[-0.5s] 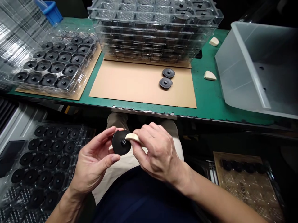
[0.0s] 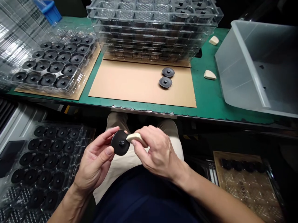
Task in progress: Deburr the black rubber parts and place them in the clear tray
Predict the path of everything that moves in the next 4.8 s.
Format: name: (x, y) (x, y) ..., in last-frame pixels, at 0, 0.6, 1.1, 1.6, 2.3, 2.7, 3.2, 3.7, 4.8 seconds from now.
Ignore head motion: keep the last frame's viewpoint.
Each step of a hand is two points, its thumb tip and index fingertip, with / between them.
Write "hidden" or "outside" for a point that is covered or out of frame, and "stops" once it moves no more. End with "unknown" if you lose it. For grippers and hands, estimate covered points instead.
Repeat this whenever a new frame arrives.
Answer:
cream wedge sponge: (135, 138) (124, 153) (130, 144) (130, 138) (149, 123) (156, 124) (161, 114) (133, 87) (130, 91)
black rubber disc: (121, 142) (123, 165) (123, 141) (121, 145) (128, 146) (132, 145) (132, 143) hidden outside
left hand: (112, 144)/(115, 128) (120, 148)/(127, 155) (123, 149)/(118, 131) (112, 144)/(117, 131) (122, 138)/(131, 133) (138, 152)/(134, 134) (135, 135)/(136, 132) unknown
right hand: (135, 145)/(139, 150) (130, 157)/(129, 155) (130, 145)/(135, 151) (132, 143)/(134, 144) (148, 125)/(144, 123) (155, 125)/(152, 124) (162, 114)/(158, 115) (135, 90)/(136, 89) (130, 95)/(132, 93)

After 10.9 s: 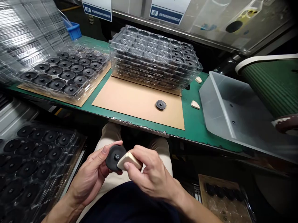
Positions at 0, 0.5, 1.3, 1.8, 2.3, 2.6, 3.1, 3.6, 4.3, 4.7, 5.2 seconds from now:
cream wedge sponge: (129, 161) (129, 149) (129, 151) (128, 152) (128, 150) (120, 156) (125, 152) (130, 146) (128, 155) (126, 158) (133, 150)
black rubber disc: (116, 158) (116, 159) (115, 154) (115, 152) (115, 152) (114, 165) (116, 148) (116, 150) (116, 154) (121, 168) (122, 153)
left hand: (110, 146)/(120, 142) (111, 147)/(121, 145) (110, 145)/(119, 141) (110, 143)/(118, 138) (109, 143)/(117, 138) (114, 150)/(121, 160) (112, 149)/(112, 136) (111, 150)/(113, 137) (110, 146)/(116, 140) (119, 153)/(126, 163) (115, 150)/(120, 142)
right hand: (129, 161)/(135, 167) (131, 155)/(130, 160) (130, 155)/(129, 159) (129, 155)/(127, 159) (129, 153)/(128, 157) (126, 158)/(122, 157) (126, 152)/(131, 160) (130, 152)/(134, 159) (130, 157)/(134, 163) (130, 162)/(128, 160) (134, 154)/(136, 159)

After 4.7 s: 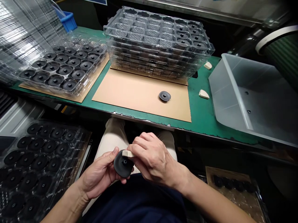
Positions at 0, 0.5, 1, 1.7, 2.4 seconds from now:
cream wedge sponge: (128, 154) (135, 145) (131, 147) (146, 135) (160, 180)
black rubber disc: (123, 164) (124, 149) (116, 143) (125, 151) (147, 160)
left hand: (121, 149)/(129, 158) (117, 146)/(121, 137) (116, 150)/(110, 130) (120, 144)/(130, 139) (152, 150)/(152, 154)
right hand: (132, 158)/(131, 155) (136, 150)/(138, 155) (132, 148)/(135, 156) (146, 137)/(141, 134) (155, 163)/(153, 172)

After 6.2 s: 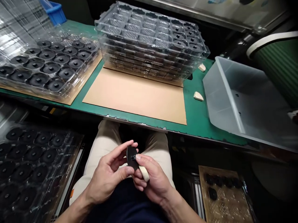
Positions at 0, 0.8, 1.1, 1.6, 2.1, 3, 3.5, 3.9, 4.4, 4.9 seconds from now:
cream wedge sponge: (144, 173) (144, 163) (146, 161) (145, 163) (145, 167) (143, 171) (147, 160) (144, 165) (145, 167) (146, 162)
black rubber disc: (132, 158) (128, 158) (131, 157) (131, 158) (129, 156) (131, 161) (130, 164) stops
left hand: (133, 166)/(132, 141) (123, 159)/(126, 142) (126, 158)/(127, 141) (126, 159)/(127, 140) (125, 159)/(126, 140) (121, 153)/(130, 143) (124, 149)/(133, 147) (126, 150)/(137, 150) (124, 150)/(135, 148) (126, 152)/(135, 147)
right hand: (137, 153)/(134, 163) (146, 165)/(143, 161) (148, 168)/(146, 163) (147, 167)/(146, 164) (147, 168)/(146, 166) (146, 171)/(144, 168) (148, 167)/(147, 168) (147, 170)/(145, 172) (146, 170)/(144, 172) (148, 165)/(146, 168)

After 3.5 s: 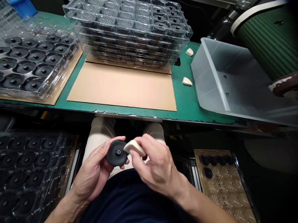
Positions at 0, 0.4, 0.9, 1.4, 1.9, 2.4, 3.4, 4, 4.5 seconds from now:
cream wedge sponge: (134, 147) (131, 153) (133, 154) (134, 149) (121, 155) (123, 149) (115, 165) (125, 146) (116, 158)
black rubber disc: (117, 153) (117, 154) (116, 152) (119, 153) (117, 164) (118, 158) (117, 171) (112, 147) (114, 168)
left hand: (110, 140)/(122, 138) (112, 141)/(125, 140) (111, 142)/(123, 138) (113, 143)/(123, 138) (116, 146)/(126, 159) (116, 144)/(125, 150) (115, 149)/(127, 155) (109, 154)/(105, 133) (113, 150)/(120, 159)
right hand: (135, 154)/(134, 155) (134, 156)/(132, 159) (133, 157)/(132, 159) (136, 152)/(135, 156) (128, 159)/(119, 154) (129, 151)/(123, 149) (124, 165)/(116, 162) (125, 148)/(128, 153) (121, 160)/(116, 157)

